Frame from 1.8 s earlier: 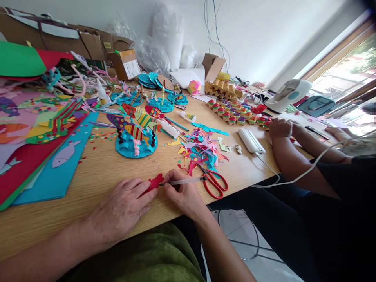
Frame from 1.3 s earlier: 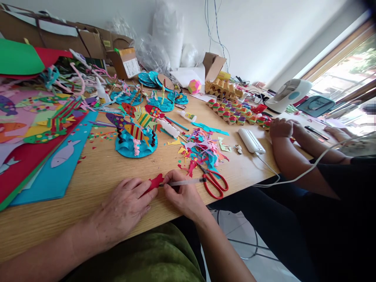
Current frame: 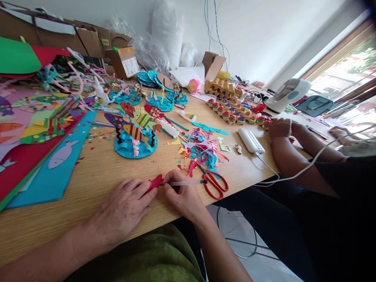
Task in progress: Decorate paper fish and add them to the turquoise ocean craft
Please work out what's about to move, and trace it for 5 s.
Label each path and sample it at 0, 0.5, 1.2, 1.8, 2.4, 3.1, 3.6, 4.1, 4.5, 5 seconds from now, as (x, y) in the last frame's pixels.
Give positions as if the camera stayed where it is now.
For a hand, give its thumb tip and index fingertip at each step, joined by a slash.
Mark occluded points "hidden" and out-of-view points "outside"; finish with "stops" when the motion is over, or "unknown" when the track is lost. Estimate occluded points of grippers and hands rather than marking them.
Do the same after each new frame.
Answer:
translucent pen with black ends: (183, 183) (182, 183) (188, 181) (176, 187) (178, 188) (172, 198) (171, 198) (172, 200) stops
left hand: (147, 201)/(158, 191) (147, 201)/(159, 191) (146, 200)/(158, 191) (142, 199)/(155, 192) (130, 202)/(145, 199) stops
right hand: (165, 185)/(165, 186) (165, 184)/(164, 186) (169, 182)/(168, 183) (163, 178)/(160, 177) (164, 180)/(161, 180) (154, 193)/(150, 194) (153, 193)/(149, 194) (154, 195)/(151, 196) stops

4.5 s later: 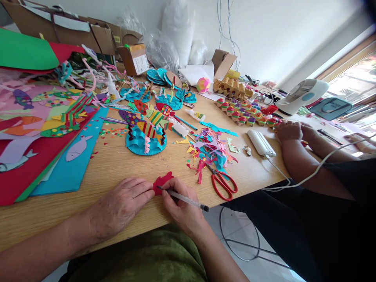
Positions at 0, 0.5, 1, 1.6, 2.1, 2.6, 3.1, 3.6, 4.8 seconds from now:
right hand: (165, 192)/(162, 193) (167, 193)/(164, 194) (167, 193)/(164, 194) (167, 194)/(165, 195) (168, 194)/(166, 195) (168, 195)/(165, 196) (168, 196)/(166, 197) (169, 196)/(166, 197) (172, 195)/(169, 195)

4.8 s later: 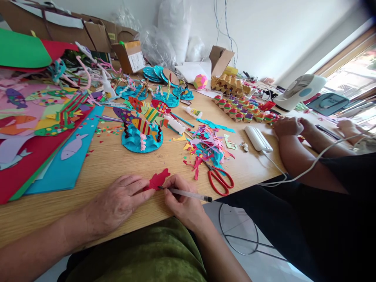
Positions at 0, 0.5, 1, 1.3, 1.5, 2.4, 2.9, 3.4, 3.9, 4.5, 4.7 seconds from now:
left hand: (137, 196)/(155, 192) (139, 196)/(156, 192) (139, 195)/(156, 192) (140, 196)/(156, 191) (144, 196)/(157, 191) stops

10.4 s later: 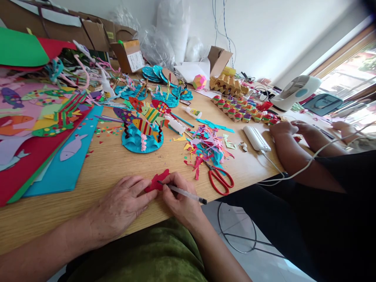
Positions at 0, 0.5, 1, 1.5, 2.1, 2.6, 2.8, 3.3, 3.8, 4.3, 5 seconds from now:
translucent pen with black ends: (182, 192) (182, 194) (183, 194) (184, 195) (186, 195) (185, 195) (184, 195) (186, 195) (187, 194) (187, 194) (192, 191)
right hand: (166, 186)/(163, 188) (167, 190)/(163, 190) (167, 189)/(163, 189) (168, 190)/(164, 191) (168, 190)/(165, 191) (168, 191)/(165, 191) (169, 191)/(165, 191) (170, 190)/(167, 191) (170, 189)/(167, 190) (170, 190)/(167, 191) (174, 190)/(171, 190)

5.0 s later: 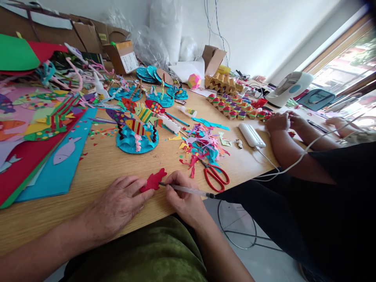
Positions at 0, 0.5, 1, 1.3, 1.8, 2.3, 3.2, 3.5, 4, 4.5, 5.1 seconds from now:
translucent pen with black ends: (187, 190) (183, 190) (183, 190) (184, 190) (183, 186) (183, 187) (179, 190) stops
right hand: (169, 189)/(166, 189) (167, 189)/(163, 189) (167, 188)/(163, 187) (168, 188)/(164, 189) (166, 186)/(164, 187) (166, 187)/(163, 188) (162, 185)/(159, 185) stops

